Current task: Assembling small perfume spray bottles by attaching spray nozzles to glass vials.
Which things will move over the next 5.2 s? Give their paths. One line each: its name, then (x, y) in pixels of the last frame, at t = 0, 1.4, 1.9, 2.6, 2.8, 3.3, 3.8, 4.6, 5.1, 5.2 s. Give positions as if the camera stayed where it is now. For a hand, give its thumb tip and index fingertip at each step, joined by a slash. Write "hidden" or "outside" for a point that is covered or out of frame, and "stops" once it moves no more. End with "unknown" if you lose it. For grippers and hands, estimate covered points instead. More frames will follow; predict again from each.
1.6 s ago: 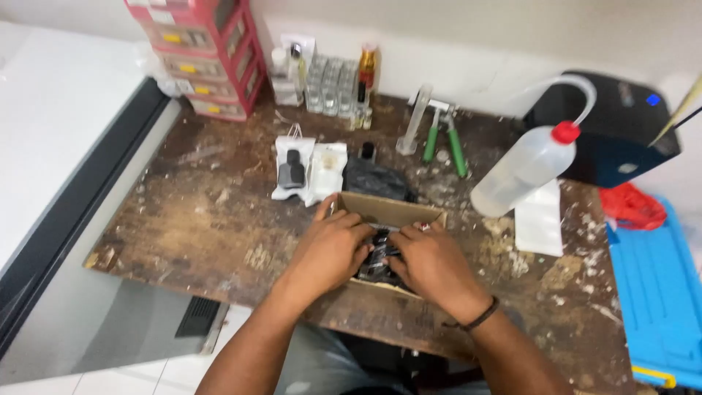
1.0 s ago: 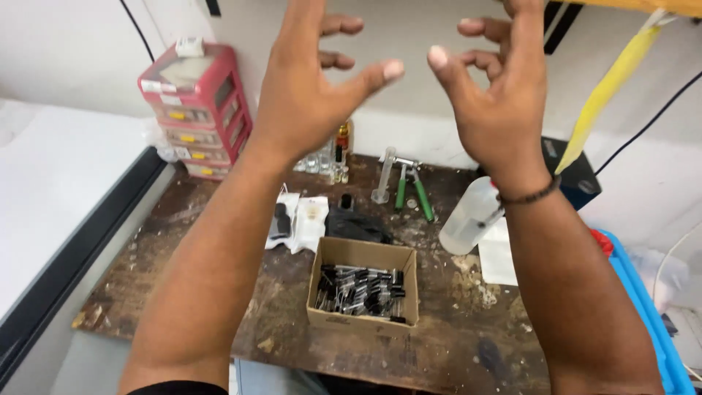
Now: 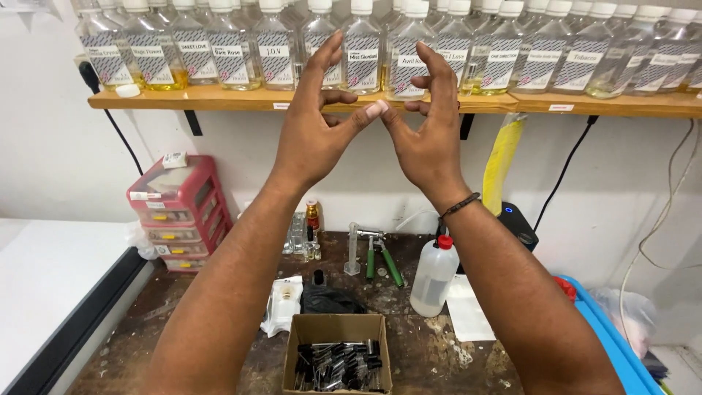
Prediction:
left hand: (380, 107)/(337, 36) (401, 71)/(357, 8) (379, 136)/(342, 76) (322, 327)/(299, 273) (320, 334)/(310, 293) (306, 353)/(311, 363) (308, 356)/(311, 364) (311, 354)/(319, 350) (308, 380)/(289, 327) (318, 394)/(293, 336)
right hand: (380, 101)/(418, 49) (384, 86)/(462, 3) (364, 153)/(423, 81) (335, 338)/(347, 281) (339, 344)/(334, 326) (341, 363)/(342, 362) (343, 355)/(344, 360) (338, 352)/(333, 348) (371, 333)/(374, 299) (367, 330)/(370, 300)

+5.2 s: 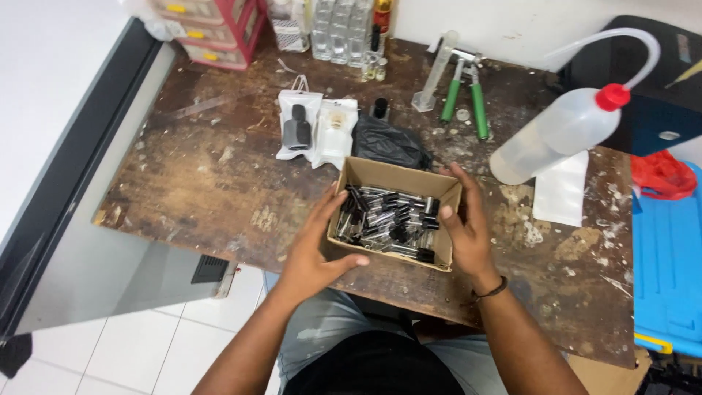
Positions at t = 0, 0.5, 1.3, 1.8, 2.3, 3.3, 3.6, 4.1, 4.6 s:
open cardboard box of vials: (395, 214) (260, 196) (151, 168) (150, 167) (151, 166) (151, 167) (150, 165) (151, 168) (250, 196)
left hand: (369, 267)/(345, 195) (241, 228)/(190, 167) (130, 185)/(87, 148) (125, 182)/(84, 145) (126, 182)/(88, 147) (127, 181)/(87, 145) (125, 181)/(85, 145) (127, 181)/(85, 147) (230, 215)/(193, 165)
right hand: (443, 207)/(455, 166) (318, 184)/(315, 146) (199, 143)/(189, 109) (200, 143)/(189, 107) (201, 142)/(191, 107) (204, 143)/(189, 108) (205, 144)/(193, 108) (205, 144)/(193, 110) (316, 184)/(308, 146)

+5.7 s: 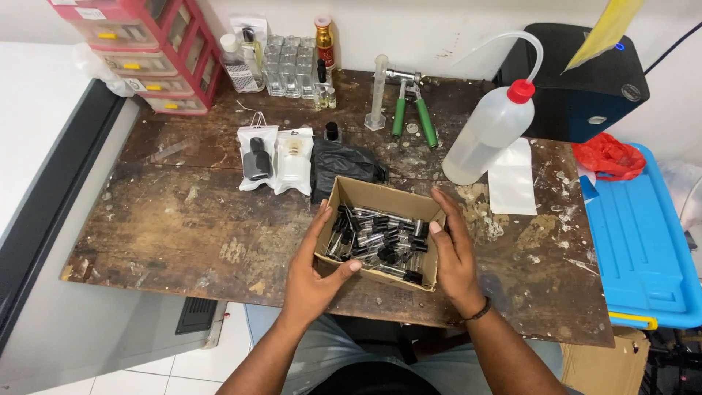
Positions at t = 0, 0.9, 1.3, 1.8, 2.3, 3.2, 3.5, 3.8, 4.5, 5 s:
open cardboard box of vials: (380, 234) (356, 243) (235, 241) (158, 228) (153, 223) (116, 204) (117, 202) (117, 202) (171, 232) (331, 235)
left hand: (361, 263)/(329, 209) (338, 289)/(308, 225) (225, 288)/(189, 270) (153, 261)/(112, 284) (147, 255)/(114, 275) (117, 229)/(86, 253) (118, 227)/(83, 247) (79, 232)/(83, 236) (121, 265)/(115, 260) (292, 263)/(281, 239)
right hand: (438, 227)/(435, 194) (409, 232)/(407, 201) (280, 224)/(273, 192) (191, 181)/(178, 155) (178, 172)/(167, 162) (123, 194)/(127, 155) (129, 191)/(129, 158) (133, 194)/(137, 154) (199, 274)/(216, 203) (357, 274)/(384, 216)

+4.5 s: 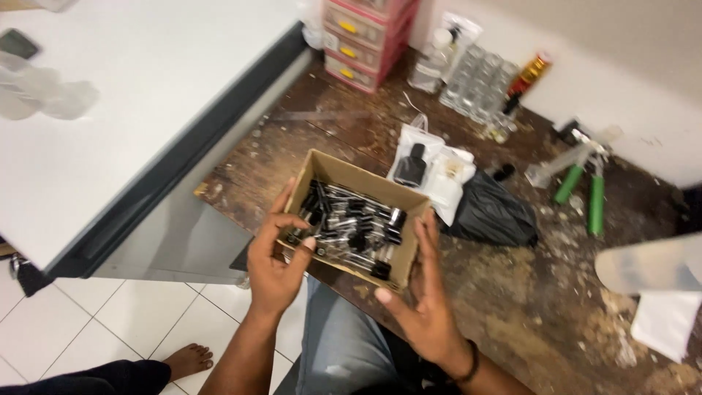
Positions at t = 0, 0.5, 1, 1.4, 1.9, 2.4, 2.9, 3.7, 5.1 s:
open cardboard box of vials: (353, 223) (511, 305) (554, 321) stops
black spray nozzle with tube: hidden hidden hidden hidden hidden (559, 326) (576, 322) (600, 328) (633, 373)
left hand: (308, 238)/(306, 231) (469, 319)/(466, 288) (477, 292)/(475, 264) (469, 280)/(482, 285) (470, 273)/(467, 278) (541, 328)/(576, 311) (486, 286)/(481, 294) (499, 302)/(497, 302) (524, 328)/(525, 313)
right hand: (381, 287)/(420, 221) (534, 368)/(582, 318) (602, 388)/(647, 353) (556, 358)/(557, 338) (554, 359)/(548, 340) (561, 331)/(568, 321) (566, 319)/(565, 312) (586, 323)/(592, 314) (615, 378)/(637, 372)

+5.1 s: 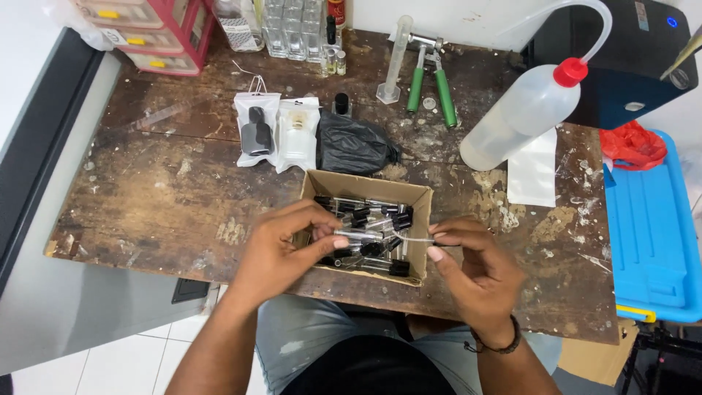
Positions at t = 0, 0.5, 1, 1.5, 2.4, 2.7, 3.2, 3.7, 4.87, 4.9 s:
clear glass vial: (358, 235) (360, 237) (358, 237) (357, 240) (369, 213) hidden hidden hidden hidden hidden
black spray nozzle with tube: (439, 241) (412, 241) (389, 237) (391, 238) (401, 218) hidden hidden hidden hidden hidden
left hand: (341, 246)/(341, 232) (350, 247)/(346, 234) (349, 248)/(345, 234) (347, 247)/(342, 239) (341, 241)/(333, 231) (348, 256)/(340, 259) (346, 266)/(334, 267) (310, 264)/(321, 264) (333, 251)/(333, 242) (332, 250)/(331, 241)
right hand: (429, 252)/(439, 240) (409, 254)/(412, 242) (392, 244)/(390, 229) (389, 244)/(384, 232) (394, 225)/(393, 216) (391, 227)/(384, 222) (394, 234)/(384, 230) (390, 246)/(394, 261) (367, 261)/(364, 259) (364, 263)/(364, 265)

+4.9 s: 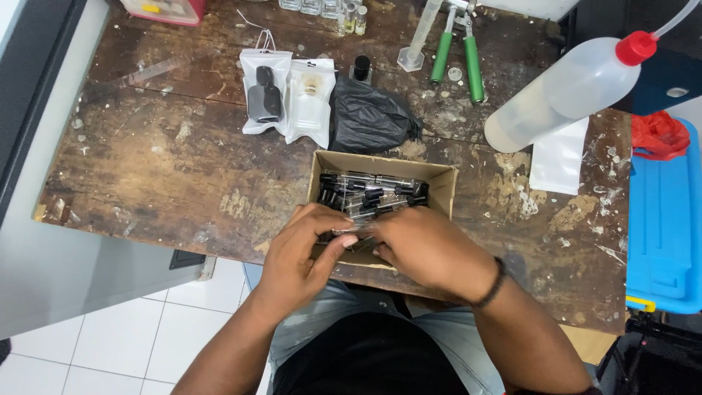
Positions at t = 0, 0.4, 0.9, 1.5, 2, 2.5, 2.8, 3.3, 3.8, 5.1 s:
clear glass vial: (350, 230) (344, 221) (369, 145) (406, 128) (405, 121) (414, 140) (406, 147) (408, 143) (435, 147) hidden
black spray nozzle with tube: hidden hidden (417, 130) (519, 129) (504, 126) (466, 148) (457, 150) (455, 147) (459, 153) hidden
left hand: (354, 237)/(353, 228) (344, 230)/(332, 220) (374, 166)/(383, 132) (411, 145)/(424, 117) (413, 132)/(428, 110) (421, 154)/(445, 126) (418, 150)/(434, 129) (420, 145)/(433, 129) (418, 141)/(431, 141) (371, 120)/(386, 89)
right hand: (383, 249)/(382, 251) (354, 243)/(362, 241) (433, 144)/(414, 134) (532, 146)/(526, 119) (502, 142)/(507, 128) (460, 166)/(455, 112) (447, 158)/(447, 147) (442, 161)/(443, 135) (446, 166)/(445, 145) (377, 177)/(373, 182)

